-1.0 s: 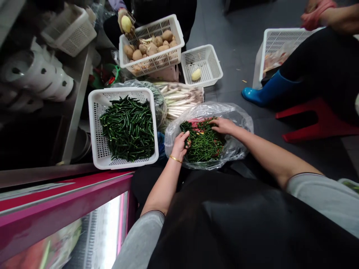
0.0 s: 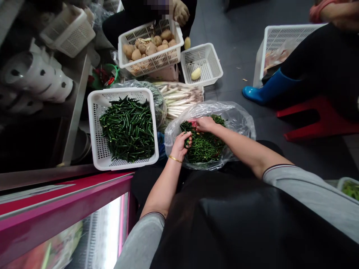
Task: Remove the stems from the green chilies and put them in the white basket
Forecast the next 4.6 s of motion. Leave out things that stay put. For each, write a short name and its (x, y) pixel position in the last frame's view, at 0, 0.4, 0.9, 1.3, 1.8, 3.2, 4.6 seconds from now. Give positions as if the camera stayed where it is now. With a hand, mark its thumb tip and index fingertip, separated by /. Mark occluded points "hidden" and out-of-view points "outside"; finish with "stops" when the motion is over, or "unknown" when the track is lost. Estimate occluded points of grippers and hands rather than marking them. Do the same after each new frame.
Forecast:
clear plastic bag of chilies: (210, 136) (210, 136) (210, 136) (210, 136) (210, 136) (210, 136) (194, 134)
left hand: (193, 132)/(191, 134) (196, 132)/(192, 135) (193, 132)/(192, 136) (197, 134)/(194, 135) (197, 138)/(197, 137) (154, 125)/(137, 111) (151, 115)/(108, 91)

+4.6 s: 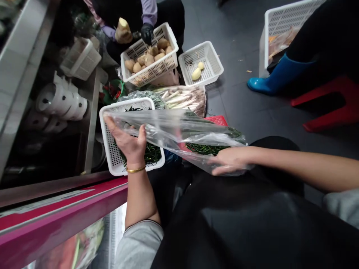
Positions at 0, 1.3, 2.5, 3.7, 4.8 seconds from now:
clear plastic bag of chilies: (188, 139) (190, 141) (200, 137) (196, 134) (197, 146)
left hand: (149, 125)/(111, 110) (147, 131)/(135, 110) (168, 106)/(175, 109) (163, 132)/(164, 132) (199, 139)/(202, 139)

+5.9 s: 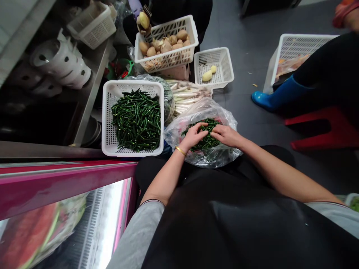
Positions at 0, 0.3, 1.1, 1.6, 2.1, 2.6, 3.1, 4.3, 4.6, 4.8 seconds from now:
handful of green chilies: hidden hidden hidden (193, 134) (191, 133) (198, 131) (182, 135) (200, 134) (197, 145) (184, 140)
left hand: (210, 132)/(209, 131) (204, 136)/(203, 137) (205, 125)/(208, 125) (200, 136)/(197, 135) (199, 131)/(199, 132) (207, 129)/(203, 131) (182, 124)/(181, 131) (206, 136)/(206, 134) (206, 148)/(205, 146) (189, 135)/(187, 139)
right hand: (210, 133)/(212, 137) (216, 136)/(218, 135) (209, 122)/(210, 128) (207, 137)/(210, 138) (214, 133)/(215, 133) (207, 135)/(204, 133) (203, 138)/(202, 136) (212, 132)/(212, 132) (211, 142)/(211, 148) (210, 131)/(208, 130)

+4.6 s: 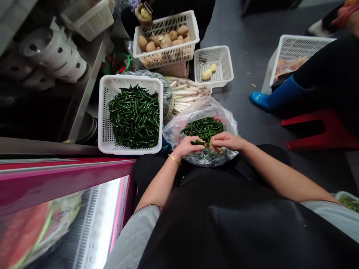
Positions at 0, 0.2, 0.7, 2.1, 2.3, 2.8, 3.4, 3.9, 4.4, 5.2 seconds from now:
handful of green chilies: (197, 143) (183, 138) (204, 133) (192, 131) (190, 130) (201, 141) (199, 129) (191, 138) (187, 139) (194, 129)
left hand: (205, 146)/(204, 144) (189, 133)/(186, 137) (207, 135)/(207, 135) (201, 136)/(198, 135) (197, 133)/(196, 133) (204, 146)/(207, 145) (208, 133)/(205, 130) (197, 134)/(197, 132) (192, 134)/(192, 132) (200, 131)/(196, 130)
right hand: (211, 141)/(210, 147) (209, 130)/(208, 128) (211, 130)/(214, 131) (210, 121)/(210, 120) (212, 116)/(213, 117) (210, 143)/(213, 146) (208, 124)/(208, 127) (221, 129)/(217, 122) (212, 128)/(209, 123) (200, 126)/(203, 129)

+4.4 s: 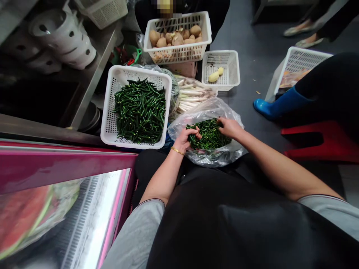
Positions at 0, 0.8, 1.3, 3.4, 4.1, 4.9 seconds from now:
handful of green chilies: (193, 137) (199, 128) (193, 134) hidden hidden hidden
left hand: (198, 132)/(198, 131) (206, 131)/(202, 129) (202, 130)/(197, 131) (150, 100)/(150, 101) (209, 124)/(210, 127) (210, 125)/(206, 129)
right hand: (217, 130)/(214, 124) (205, 126)/(208, 129) (210, 138)/(212, 135) (216, 123)/(219, 125) (209, 138)/(211, 142) (203, 118)/(211, 127)

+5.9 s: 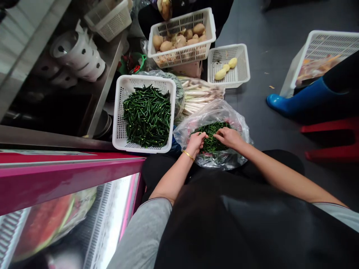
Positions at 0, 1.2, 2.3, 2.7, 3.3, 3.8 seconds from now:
handful of green chilies: (201, 137) (201, 140) (207, 134) (203, 134) (201, 136) (204, 149)
left hand: (205, 131)/(205, 137) (208, 135)/(208, 138) (209, 135)/(209, 133) (209, 139)/(209, 138) (211, 134)/(207, 134) (215, 149)/(212, 153)
right hand: (214, 134)/(217, 134) (210, 126)/(215, 134) (220, 134)/(221, 134) (215, 138)/(216, 141) (213, 132)/(213, 132) (212, 139)/(217, 144)

